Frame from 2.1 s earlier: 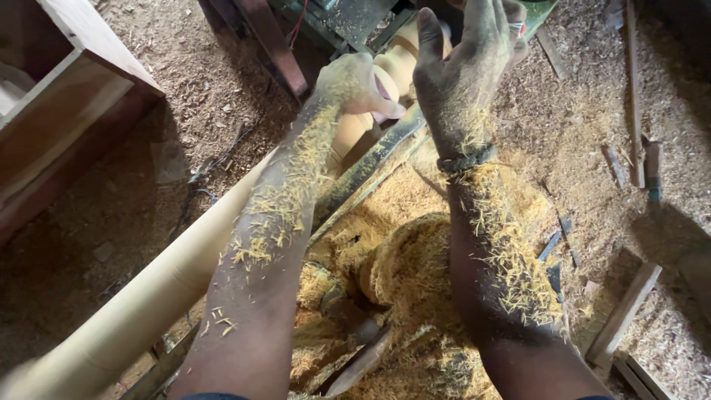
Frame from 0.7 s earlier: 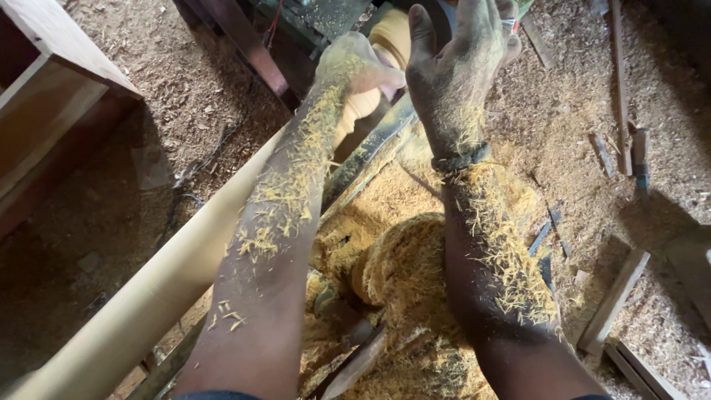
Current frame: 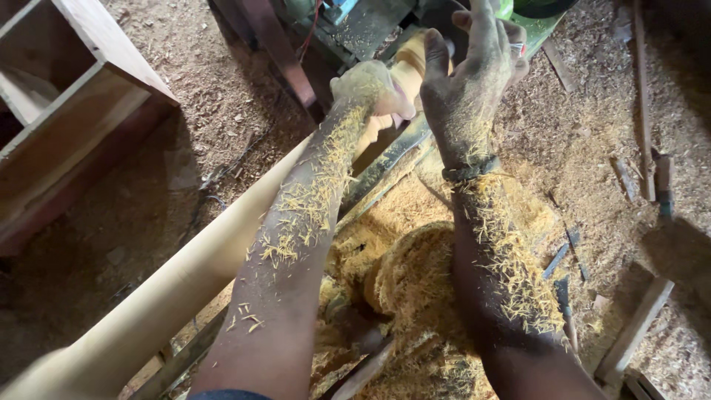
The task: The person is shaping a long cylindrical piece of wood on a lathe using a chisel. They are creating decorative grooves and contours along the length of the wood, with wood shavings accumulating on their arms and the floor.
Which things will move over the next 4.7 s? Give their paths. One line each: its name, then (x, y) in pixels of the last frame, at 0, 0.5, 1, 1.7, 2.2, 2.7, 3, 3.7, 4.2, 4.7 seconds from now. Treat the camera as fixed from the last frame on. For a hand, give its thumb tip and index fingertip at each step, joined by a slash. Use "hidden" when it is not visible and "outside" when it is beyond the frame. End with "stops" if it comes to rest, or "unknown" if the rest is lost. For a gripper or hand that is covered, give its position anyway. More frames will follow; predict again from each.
reddish-brown sandpaper strip: (398, 112) (383, 124) (385, 94) (409, 129) (402, 134) (399, 135) (395, 135) (396, 138) (390, 136) (398, 138)
left hand: (401, 119)/(379, 69) (390, 120)/(368, 63) (385, 72)/(392, 6) (378, 118)/(397, 46) (366, 96)/(375, 75) (366, 84)/(373, 77) (364, 87)/(369, 80) (367, 96)/(369, 88) (360, 94)/(360, 88) (359, 103)/(358, 99)
right hand: (431, 33)/outside (408, 43)/(446, 0) (385, 75)/(382, 83) (393, 99)/(398, 81) (392, 105)/(399, 93) (391, 108)/(400, 107) (384, 111)/(396, 110) (381, 111)/(382, 115) (375, 110)/(383, 113) (381, 118)/(379, 115)

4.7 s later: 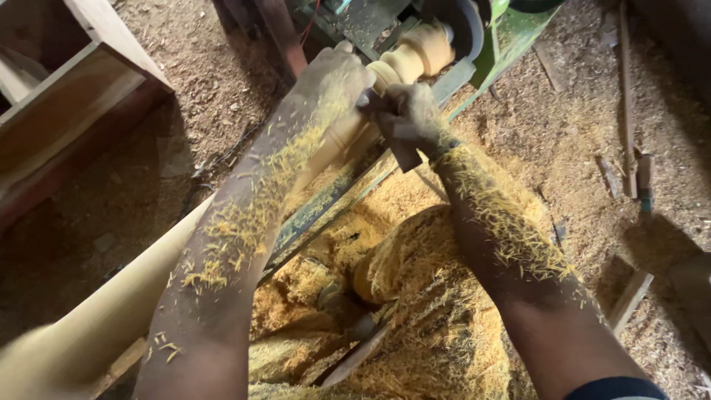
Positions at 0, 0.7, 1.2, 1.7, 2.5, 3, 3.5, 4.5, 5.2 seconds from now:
reddish-brown sandpaper strip: (394, 133) (384, 135) (384, 134) (388, 137) (378, 132) (367, 115) (363, 113) (354, 135) (356, 142)
left hand: (357, 99)/(356, 95) (354, 83)/(357, 82) (350, 85)/(357, 85) (329, 61)/(340, 64) (351, 88)/(355, 81) (346, 86)/(342, 80) (336, 88)/(340, 83) (340, 115)/(337, 114) (353, 130)/(346, 122)
right hand: (379, 113)/(377, 110) (379, 131)/(377, 110) (372, 115)/(379, 110) (375, 126)/(371, 101) (362, 99)/(371, 109) (366, 101)/(369, 98) (361, 95)/(366, 93) (364, 97)/(369, 107) (443, 38)/(438, 70)

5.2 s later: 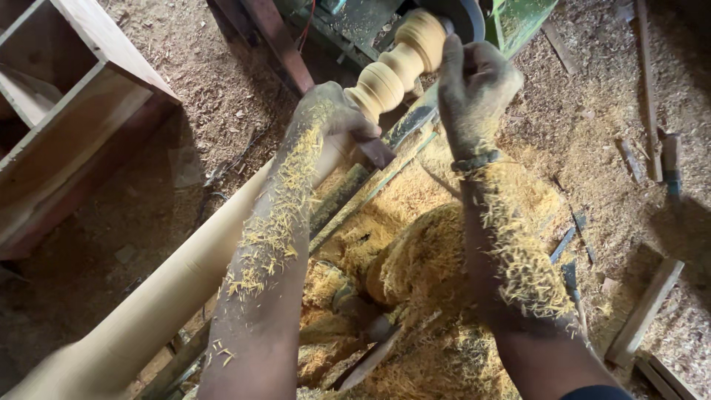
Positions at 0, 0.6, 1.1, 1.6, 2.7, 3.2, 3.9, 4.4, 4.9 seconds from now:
reddish-brown sandpaper strip: (372, 148) (373, 148) (368, 150) (401, 127) (395, 132) (401, 125) (387, 138) (411, 118) (398, 124)
left hand: (368, 136)/(361, 129) (380, 135)/(365, 124) (375, 137)/(357, 129) (394, 125)/(374, 117) (405, 118)/(378, 111) (414, 112)/(383, 105) (404, 112)/(369, 106) (418, 103)/(382, 96) (406, 107)/(379, 96)
right hand: (458, 34)/(454, 68) (484, 253)/(490, 257) (477, 278)/(480, 280) (470, 281)/(477, 280) (494, 267)/(496, 272) (476, 273)/(479, 275) (470, 282)/(479, 278) (474, 274)/(496, 288) (467, 277)/(485, 270)

